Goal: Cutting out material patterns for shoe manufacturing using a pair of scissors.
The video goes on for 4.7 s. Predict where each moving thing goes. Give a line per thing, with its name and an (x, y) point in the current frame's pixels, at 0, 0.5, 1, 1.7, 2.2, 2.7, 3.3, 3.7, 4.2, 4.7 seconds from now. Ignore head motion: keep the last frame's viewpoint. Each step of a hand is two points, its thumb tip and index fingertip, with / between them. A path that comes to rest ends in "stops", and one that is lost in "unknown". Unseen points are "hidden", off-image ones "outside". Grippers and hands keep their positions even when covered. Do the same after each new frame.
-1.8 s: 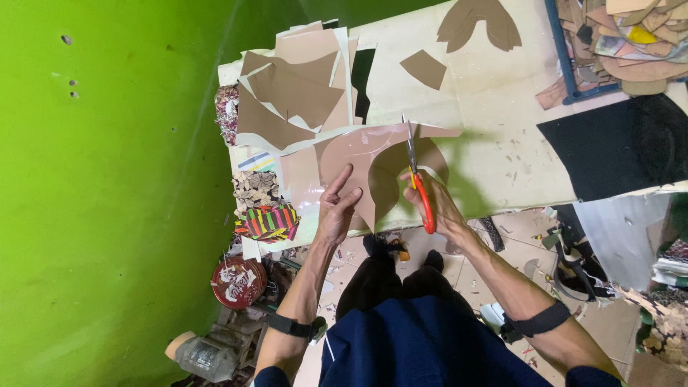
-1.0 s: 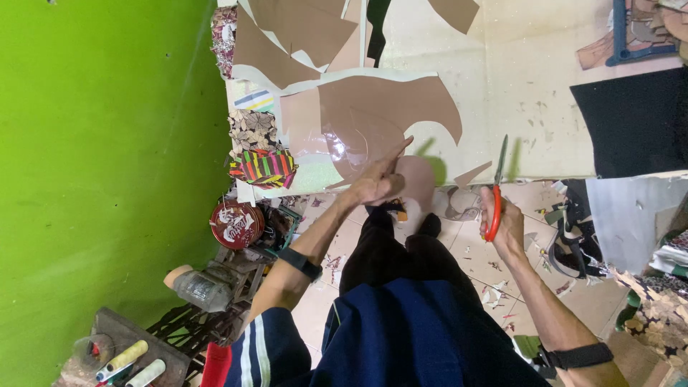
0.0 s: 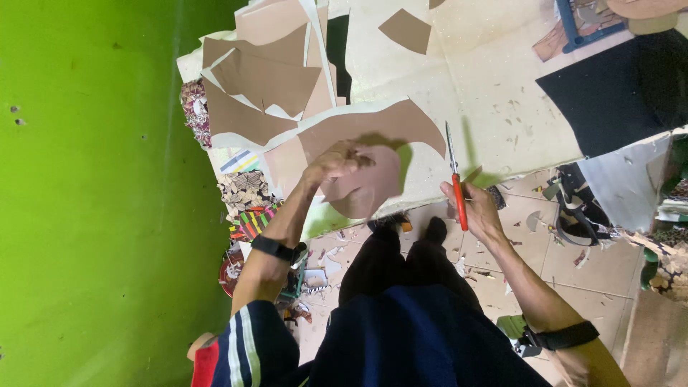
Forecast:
orange and yellow handled scissors: (455, 175) (478, 177) (510, 187) (624, 217) (575, 195) (641, 261) (618, 243) (583, 214) (532, 197) (567, 180)
small curved tan leather piece: (376, 174) (398, 151) (500, 199) (522, 110) stops
large glossy tan leather sheet with white edge: (360, 131) (360, 131) (360, 131) (360, 131) (360, 131) (360, 131) (360, 131) (360, 131) (372, 134) (464, 177)
thin tan leather offcut: (473, 174) (473, 174) (473, 174) (473, 174) (470, 159) hidden hidden hidden hidden hidden
small white scrap: hidden hidden hidden (485, 135) (485, 135) (477, 124) hidden hidden hidden hidden
left hand: (365, 170)/(369, 159) (375, 161)/(378, 146) (454, 206)/(455, 189) (431, 137)/(403, 128) (466, 154)/(464, 151) (478, 136)/(480, 117) (471, 214)/(483, 198) (361, 184)/(332, 180) (360, 174)/(342, 157) (384, 198)/(387, 168)
right hand: (443, 188)/(450, 204) (472, 191)/(461, 183) (526, 203)/(502, 205) (619, 214)/(599, 230) (556, 213)/(571, 222) (614, 273)/(618, 276) (592, 257)/(601, 271) (564, 235)/(569, 234) (521, 221)/(532, 221) (547, 201)/(531, 181)

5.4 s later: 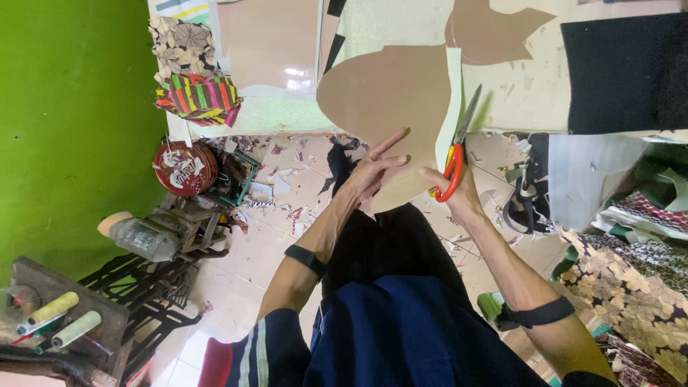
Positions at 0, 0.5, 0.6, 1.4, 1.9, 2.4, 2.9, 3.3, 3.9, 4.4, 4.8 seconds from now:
orange and yellow handled scissors: (457, 145) (488, 153) (494, 140) (522, 122) (510, 116) (505, 111) (515, 103) (512, 108) (526, 137) (495, 144) (491, 142)
large glossy tan leather sheet with white edge: (398, 108) (432, 39) outside (545, 40) (492, 47) (459, 45) (496, 83) (489, 92) (450, 101) (415, 7) (445, 42)
left hand: (403, 160)/(404, 131) (432, 60)/outside (452, 45)/outside (520, 92)/outside (499, 99)/outside (475, 100)/outside (491, 133)/outside (475, 139)/outside (435, 135)/outside (426, 85)/outside (433, 94)/outside
right hand: (421, 169)/(435, 153) (467, 180)/(460, 161) (471, 172)/(463, 152) (508, 178)/(484, 140) (485, 174)/(480, 135) (472, 156)/(486, 144) (486, 146)/(491, 132) (485, 149)/(497, 139) (501, 189)/(520, 176) (472, 181)/(477, 173) (484, 183)/(472, 164)

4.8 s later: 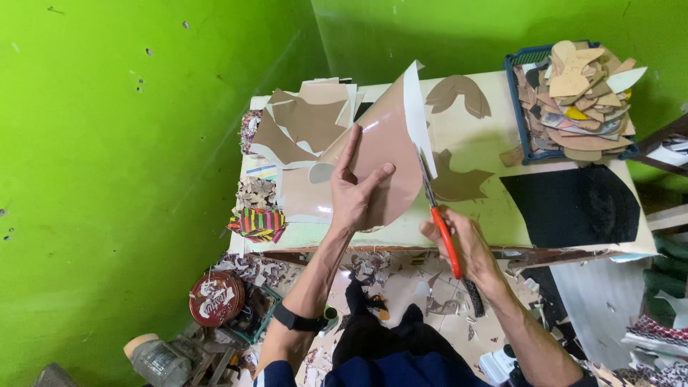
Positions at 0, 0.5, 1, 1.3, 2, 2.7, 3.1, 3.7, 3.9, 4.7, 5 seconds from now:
orange and yellow handled scissors: (434, 209) (434, 213) (424, 204) (426, 206) (431, 215) (417, 216) (420, 220) (418, 230) (411, 225) (415, 227) (417, 237)
large glossy tan leather sheet with white edge: (384, 140) (372, 126) (377, 128) (380, 127) (383, 130) (388, 139) (389, 141) (377, 146) (379, 147) (398, 151) (394, 144)
left hand: (390, 170)/(358, 126) (376, 160)/(328, 113) (383, 168)/(343, 115) (385, 169)/(345, 116) (378, 175)/(347, 110) (375, 185)/(350, 112) (373, 186)/(350, 111) (360, 182)/(337, 114) (368, 190)/(348, 117) (372, 195)/(359, 122) (370, 192)/(361, 123)
right hand: (428, 225)/(431, 230) (427, 235)/(434, 240) (418, 224)/(420, 224) (419, 223)/(425, 231) (428, 237)/(447, 247) (418, 232)/(412, 237) (410, 244)/(426, 248) (410, 254)/(431, 261) (401, 245)/(413, 254) (409, 253)/(425, 260) (413, 252)/(418, 260)

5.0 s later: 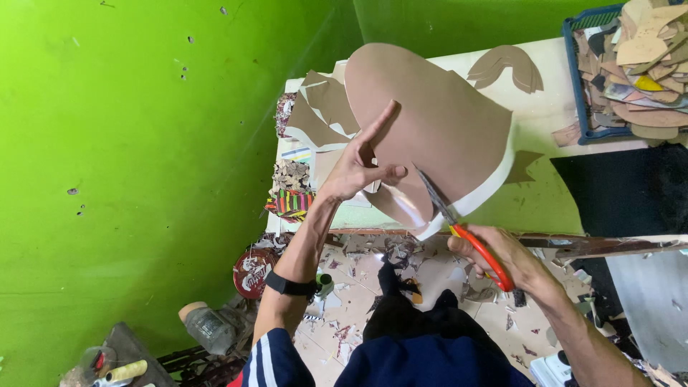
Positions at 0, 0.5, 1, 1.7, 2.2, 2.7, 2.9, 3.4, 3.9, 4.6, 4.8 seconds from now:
orange and yellow handled scissors: (454, 226) (449, 227) (442, 227) (441, 219) (444, 224) (459, 225) (475, 218) (478, 221) (469, 220) (430, 265) (421, 270)
large glossy tan leather sheet with white edge: (430, 127) (415, 144) (427, 143) (425, 140) (414, 146) (398, 147) (385, 136) (392, 124) (395, 131) (413, 193) (411, 199)
left hand: (402, 179)/(394, 106) (404, 195)/(405, 125) (403, 198)/(403, 129) (403, 199)/(402, 130) (401, 201)/(402, 134) (382, 164)/(385, 134) (377, 152)/(370, 122) (387, 150)/(378, 117) (390, 149)/(377, 116) (396, 220)/(389, 205) (398, 229)/(390, 212)
right hand: (449, 242)/(454, 250) (452, 237)/(449, 256) (435, 242)/(446, 257) (434, 239)/(436, 239) (433, 242)/(455, 254) (451, 246)/(469, 252) (465, 241)/(476, 247) (471, 244)/(474, 239) (459, 244)/(467, 240) (424, 265)/(431, 287) (415, 269)/(420, 292)

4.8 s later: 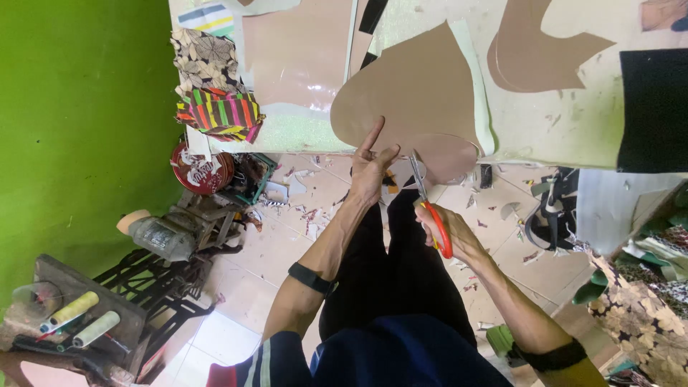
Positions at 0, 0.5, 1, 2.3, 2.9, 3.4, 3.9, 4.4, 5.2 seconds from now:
orange and yellow handled scissors: (426, 202) (420, 197) (419, 194) (443, 202) (438, 198) (435, 196) (437, 197) (442, 207) (432, 187)
large glossy tan leather sheet with white edge: (416, 99) (416, 100) (401, 83) (393, 108) (403, 77) (384, 67) (408, 95) (383, 90) (381, 107)
left hand: (397, 149)/(384, 118) (399, 156)/(389, 121) (392, 145)/(383, 107) (382, 161)/(379, 99) (392, 177)/(381, 75) (379, 145)/(377, 81) (379, 167)/(371, 80) (382, 169)/(366, 79) (365, 166)/(347, 84)
right hand: (420, 206)/(421, 225) (409, 203)/(418, 220) (405, 209)/(411, 209) (452, 209)/(449, 230) (435, 229)/(413, 207) (430, 220)/(426, 216) (437, 214)/(421, 209) (428, 240)/(434, 229) (425, 221)/(433, 210)

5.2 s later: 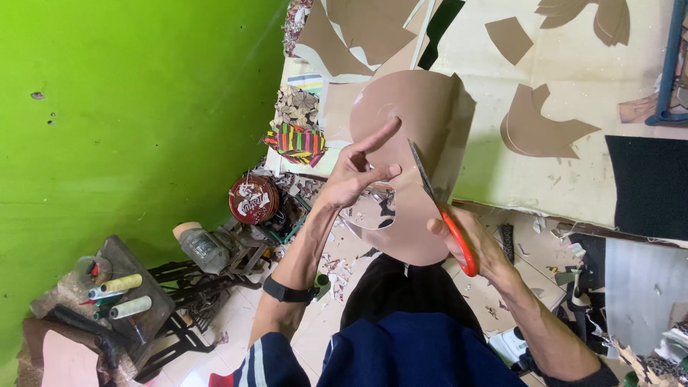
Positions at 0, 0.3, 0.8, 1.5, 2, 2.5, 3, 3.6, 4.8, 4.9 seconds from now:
orange and yellow handled scissors: (441, 207) (438, 205) (462, 222) (467, 234) (474, 238) (479, 236) (479, 236) (476, 230) (474, 222) (477, 223)
large glossy tan leather sheet with white edge: (414, 140) (396, 139) (404, 146) (444, 160) (436, 164) (436, 158) (428, 164) (425, 168) (432, 162) (435, 160)
left hand: (397, 175)/(396, 123) (386, 163)/(373, 114) (394, 153)/(421, 73) (389, 166)/(449, 129) (399, 172)/(450, 143) (399, 174)/(448, 136) (406, 188)/(445, 135) (408, 192)/(445, 136) (417, 202)/(435, 135) (417, 203)/(435, 136)
right hand: (432, 225)/(440, 231) (428, 228)/(438, 223) (455, 252)/(477, 247) (473, 254)/(490, 258) (467, 258)/(486, 262) (472, 257)/(483, 258) (476, 262)/(483, 258) (472, 252)/(486, 256) (473, 246)/(489, 250) (473, 247)/(489, 249)

